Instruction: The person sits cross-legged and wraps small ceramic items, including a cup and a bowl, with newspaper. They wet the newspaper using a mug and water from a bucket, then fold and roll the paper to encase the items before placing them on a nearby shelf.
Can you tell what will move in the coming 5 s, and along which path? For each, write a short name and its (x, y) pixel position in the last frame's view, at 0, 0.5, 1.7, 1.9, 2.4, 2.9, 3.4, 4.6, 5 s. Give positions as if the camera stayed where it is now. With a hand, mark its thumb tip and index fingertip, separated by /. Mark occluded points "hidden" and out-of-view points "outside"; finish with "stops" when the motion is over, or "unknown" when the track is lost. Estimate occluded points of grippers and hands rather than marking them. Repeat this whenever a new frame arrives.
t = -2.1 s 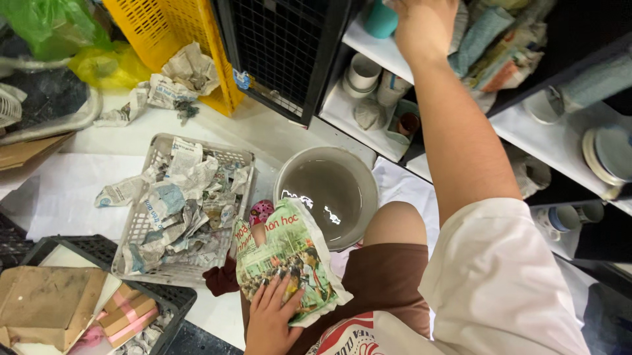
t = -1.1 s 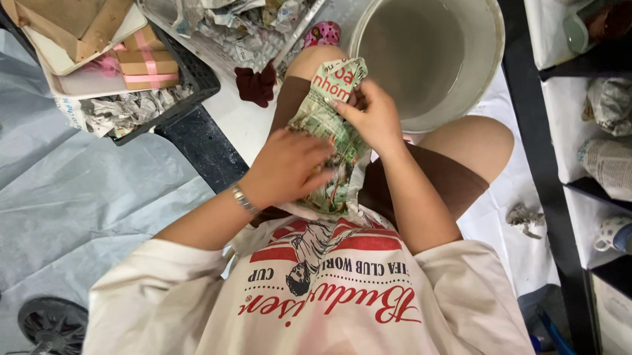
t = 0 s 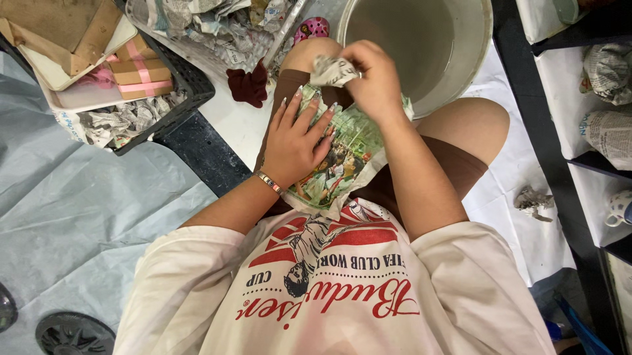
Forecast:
newspaper sheet with green colour photo: (341, 153) (339, 158) (330, 158) (325, 157) (304, 140) (283, 124) (280, 120) (272, 116) (272, 117)
torn newspaper scraps with red lettering: (334, 71) (296, 95) (407, 69) (371, 102) hidden hidden hidden (331, 180) (337, 194)
left hand: (327, 138)/(330, 112) (329, 135)/(329, 112) (321, 142)/(334, 122) (318, 139)/(332, 126) (295, 128)/(321, 76) (326, 176)/(328, 120) (329, 174)/(328, 118) (320, 146)/(325, 114) (319, 146)/(324, 114)
right hand: (339, 70)/(339, 56) (305, 84)/(306, 79) (422, 70)/(421, 55) (382, 96)/(383, 90) (337, 141)/(347, 127) (332, 143)/(342, 140) (335, 153)/(340, 147) (344, 178)/(349, 174) (355, 196)/(363, 194)

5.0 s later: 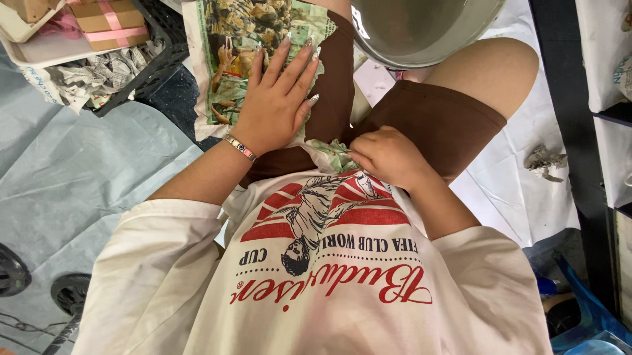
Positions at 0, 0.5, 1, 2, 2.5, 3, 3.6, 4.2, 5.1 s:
newspaper sheet with green colour photo: (255, 64) (257, 67) (251, 56) (272, 87) (275, 64) (319, 62) (363, 57) (364, 30) (373, 27)
torn newspaper scraps with red lettering: (331, 156) (367, 116) (310, 55) hidden hidden hidden hidden hidden hidden
left hand: (310, 100)/(315, 60) (315, 111)/(316, 63) (324, 145)/(293, 52) outside outside (276, 24)/(270, 22) (319, 47)/(308, 54) (325, 36)/(308, 51) (326, 22)/(308, 37)
right hand: (350, 157)/(359, 156) (389, 121)/(395, 120) (319, 72)/(320, 45) (286, 91)/(278, 84) (270, 118)/(259, 80) (320, 129)/(315, 86) outside outside (361, 130)/(358, 117)

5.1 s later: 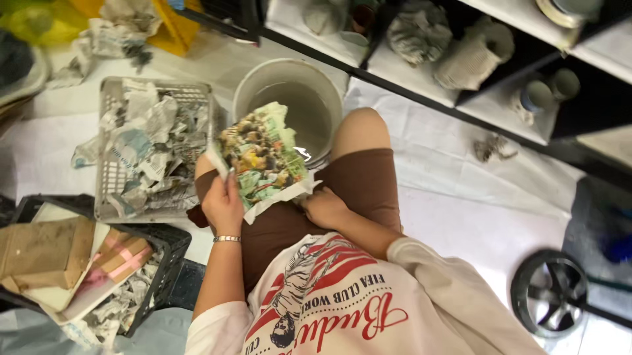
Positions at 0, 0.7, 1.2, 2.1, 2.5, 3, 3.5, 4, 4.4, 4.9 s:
newspaper sheet with green colour photo: (260, 160) (263, 164) (257, 164) (228, 168) (242, 163) (256, 159) (238, 169) (237, 173) (230, 166) (233, 170)
tall clear glass: hidden hidden hidden hidden hidden hidden (300, 181) (260, 204) (261, 208) (261, 198)
left hand: (232, 174)/(228, 187) (233, 178)/(231, 181) (231, 177)/(229, 182) (217, 176)/(215, 185) (219, 180)/(215, 193) (231, 172)/(228, 177) (214, 187)/(212, 197) (202, 193)/(195, 190) (255, 228)/(251, 192) (251, 215)/(242, 183)
right hand: (307, 214)/(301, 207) (307, 213)/(302, 209) (304, 213)/(301, 210) outside (615, 31)/outside unknown

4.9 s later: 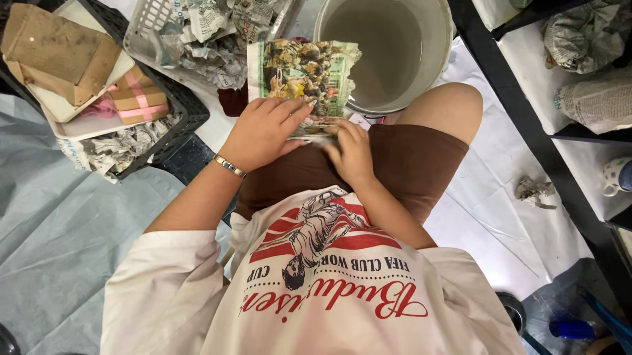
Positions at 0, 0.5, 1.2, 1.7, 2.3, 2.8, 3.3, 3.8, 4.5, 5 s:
newspaper sheet with green colour photo: (301, 84) (297, 85) (299, 113) (302, 114) (310, 103) (296, 88) (321, 101) (351, 127) (361, 135) (358, 132)
left hand: (297, 146)/(309, 107) (296, 153)/(303, 109) (288, 128)/(285, 118) (312, 153)/(311, 118) (310, 104)/(299, 88) (288, 57)/(276, 21) (309, 132)/(311, 84) (328, 110)/(326, 84) (370, 188)/(373, 139) (365, 160)/(352, 119)
right hand: (319, 148)/(327, 127) (331, 142)/(331, 135) (334, 120)/(337, 134) (332, 113)/(330, 122) (313, 145)/(319, 90) (306, 118)/(307, 67) (318, 120)/(327, 97) (361, 91)/(347, 103) (381, 168)/(394, 151) (380, 150)/(397, 135)

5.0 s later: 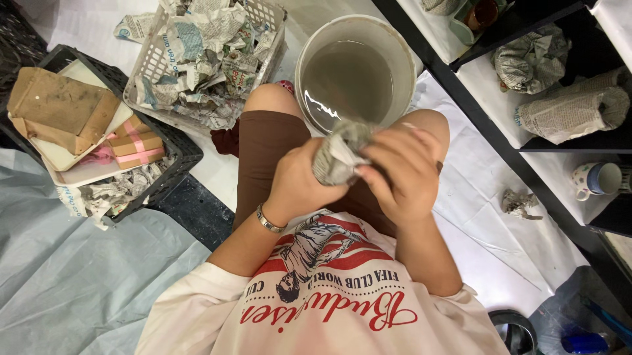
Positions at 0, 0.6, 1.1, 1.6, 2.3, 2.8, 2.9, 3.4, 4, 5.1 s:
newspaper sheet with green colour photo: (341, 156) (335, 135) (347, 162) (356, 177) (351, 180) (327, 165) (329, 169) (323, 188) (320, 173) (295, 145)
left hand: (350, 180)/(335, 146) (333, 155)/(314, 134) (348, 172)/(335, 144) (354, 194)/(350, 159) (348, 193)/(343, 164) (332, 164)/(343, 159) (336, 168)/(346, 166) (336, 179)/(338, 187) (335, 210)/(338, 148) (301, 161)/(296, 129)
right hand: (361, 169)/(373, 155) (337, 151)/(350, 133) (343, 165)/(355, 166) (369, 163)/(378, 161) (362, 158)/(344, 151) (346, 208)/(336, 153) (348, 211)/(332, 170) (371, 200)/(320, 210) (335, 203)/(330, 150) (305, 145)/(292, 125)

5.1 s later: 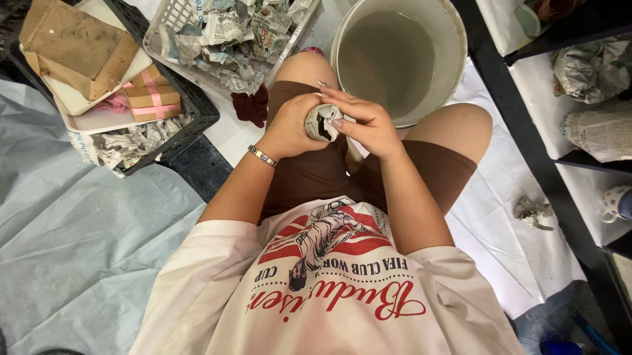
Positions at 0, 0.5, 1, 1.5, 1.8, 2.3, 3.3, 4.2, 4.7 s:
newspaper sheet with green colour photo: (323, 122) (319, 121) (323, 112) (323, 116) (323, 124) (321, 119) (322, 124) (352, 108) (334, 133)
left hand: (326, 140)/(327, 104) (329, 138)/(327, 102) (330, 123)/(327, 93) (335, 128)/(331, 103) (333, 131)/(334, 105) (332, 132)/(330, 108) (330, 136)/(332, 114) (348, 137)/(333, 62) (362, 151)/(287, 88)
right hand: (335, 124)/(325, 100) (331, 123)/(323, 110) (308, 123)/(327, 110) (322, 109)/(319, 88) (325, 117)/(307, 102) (319, 110)/(305, 107) (318, 112)/(305, 113) (389, 92)/(382, 88) (372, 117)/(363, 119)

